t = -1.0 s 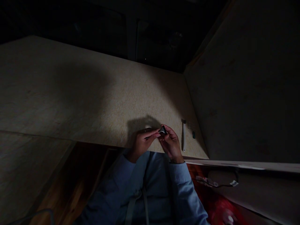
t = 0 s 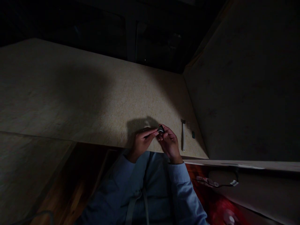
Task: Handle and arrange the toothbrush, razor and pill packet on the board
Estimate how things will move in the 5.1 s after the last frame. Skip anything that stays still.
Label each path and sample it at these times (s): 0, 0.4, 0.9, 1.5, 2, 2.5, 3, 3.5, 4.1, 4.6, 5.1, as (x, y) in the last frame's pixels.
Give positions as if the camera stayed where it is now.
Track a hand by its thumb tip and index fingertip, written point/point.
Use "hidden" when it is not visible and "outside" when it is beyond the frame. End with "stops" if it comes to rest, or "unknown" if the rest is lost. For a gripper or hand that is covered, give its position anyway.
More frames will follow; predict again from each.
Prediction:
silver and black razor handle: (156, 133) (153, 133) (154, 132) (152, 132) (154, 124) (168, 122) (175, 124) (175, 125) stops
black razor blade cartridge: (162, 129) (160, 129) (160, 129) (160, 128) (158, 118) (169, 118) (174, 119) stops
left hand: (158, 133)/(160, 130) (157, 132)/(158, 130) (156, 131)/(158, 129) (157, 131)/(158, 129) (156, 127)/(154, 122) (172, 124)/(171, 122) (178, 124)/(177, 121) (180, 125)/(178, 120) (178, 126)/(177, 122) (162, 126)/(164, 124) (162, 126)/(165, 124)
right hand: (164, 133)/(160, 126) (163, 132)/(160, 126) (164, 132)/(159, 125) (164, 132)/(160, 125) (166, 132)/(165, 126) (182, 144)/(180, 139) (183, 142)/(181, 137) (186, 141)/(183, 138) (187, 142)/(186, 138) (193, 140)/(192, 136) (190, 129)/(187, 127)

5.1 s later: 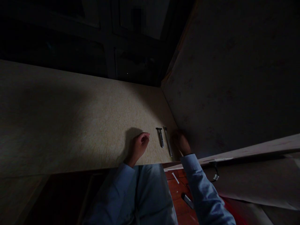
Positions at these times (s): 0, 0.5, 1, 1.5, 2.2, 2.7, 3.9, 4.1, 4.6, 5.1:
left hand: (147, 138)/(150, 136) (147, 138)/(150, 136) (148, 138)/(150, 136) (148, 138)/(150, 136) (139, 137)/(140, 134) (116, 140)/(117, 137) (115, 140)/(115, 137) stops
right hand: (173, 135)/(171, 135) (174, 135)/(172, 132) (178, 143)/(175, 139) (178, 143)/(176, 140) (142, 150)/(139, 150) (141, 153)/(138, 152) (142, 154)/(137, 152) (142, 153)/(137, 151) (142, 154)/(139, 153) (178, 142)/(175, 139)

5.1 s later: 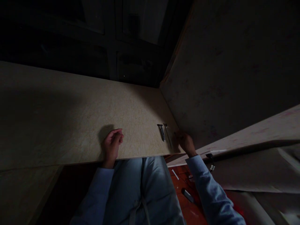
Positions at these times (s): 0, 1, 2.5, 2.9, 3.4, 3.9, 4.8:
right hand: (177, 136)/(174, 134) (175, 129)/(171, 127) (176, 130)/(170, 129) (175, 132)/(170, 130) (175, 133)/(170, 131) (172, 132)/(174, 127) (159, 136)/(160, 127)

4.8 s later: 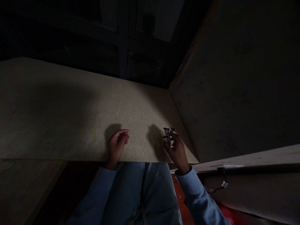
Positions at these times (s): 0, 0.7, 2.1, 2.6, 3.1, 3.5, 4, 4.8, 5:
silver and black razor handle: (168, 135) (168, 135) (168, 135) (168, 135) (168, 135) (168, 135) (168, 135) (138, 132) (115, 132)
white toothbrush: (173, 131) (173, 131) (173, 131) (173, 131) (173, 131) (176, 138) stops
small clear plastic packet with green strip: (166, 136) (136, 136) stops
black razor blade cartridge: (166, 129) (166, 129) (166, 129) (166, 129) (166, 129) (166, 129) (166, 129) (140, 124) (117, 125)
left hand: (127, 134)/(128, 131) (132, 134)/(131, 131) (133, 134)/(136, 132) (138, 141)/(138, 131) (137, 138)/(136, 131) (134, 136)/(134, 133) (158, 137)/(159, 134) (139, 136)/(138, 135) (117, 137)/(117, 136)
right hand: (165, 141)/(167, 131) (134, 141)/(139, 128) (150, 145)/(147, 143) (149, 146)/(146, 144) (156, 148)/(153, 145) (177, 142)/(176, 141) stops

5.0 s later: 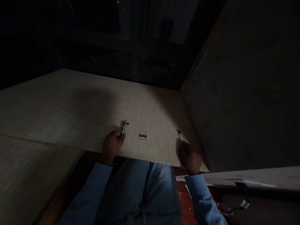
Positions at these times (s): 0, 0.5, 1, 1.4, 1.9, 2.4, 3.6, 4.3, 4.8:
silver and black razor handle: (123, 129) (125, 132) (126, 132) (125, 131) (126, 134) (126, 134) (125, 130) (142, 142) (148, 146)
white toothbrush: (180, 139) (149, 134) (145, 137) (150, 136) stops
black razor blade cartridge: (126, 123) (129, 126) (129, 126) (128, 125) (129, 125) (129, 125) (128, 124) (147, 130) (153, 141)
left hand: (125, 134)/(125, 133) (126, 135)/(126, 131) (127, 134)/(127, 128) (124, 133)/(124, 130) (118, 135)/(120, 136) (120, 136)/(122, 136) (124, 133)/(125, 133) (142, 141)/(142, 136) (148, 150)/(150, 142)
right hand: (182, 146)/(183, 143) (152, 142)/(152, 140) (151, 143)/(150, 139) (155, 142)/(154, 140) (180, 149)/(176, 148) (167, 153)/(166, 153) (167, 154)/(166, 153) (167, 151)/(166, 152) (159, 140)/(155, 139)

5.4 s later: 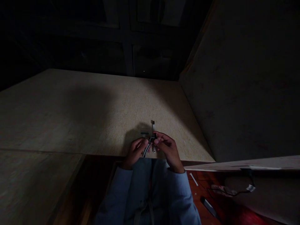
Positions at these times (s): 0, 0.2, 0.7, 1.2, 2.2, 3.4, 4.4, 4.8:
black razor blade cartridge: (153, 137) (149, 139) (152, 144) (153, 143) (154, 143) (171, 136) stops
left hand: (148, 141)/(151, 145) (144, 138)/(149, 147) (145, 145)/(148, 150) (148, 146)/(149, 151) (148, 144)/(149, 150) (149, 139)/(151, 141) (149, 140)/(152, 143) (151, 142)/(153, 146)
right hand: (154, 140)/(152, 134) (151, 143)/(148, 134) (153, 148)/(147, 138) (155, 148)/(149, 138) (157, 147)/(150, 137) (175, 137)/(165, 133) (173, 139)/(164, 134) (173, 140)/(165, 135)

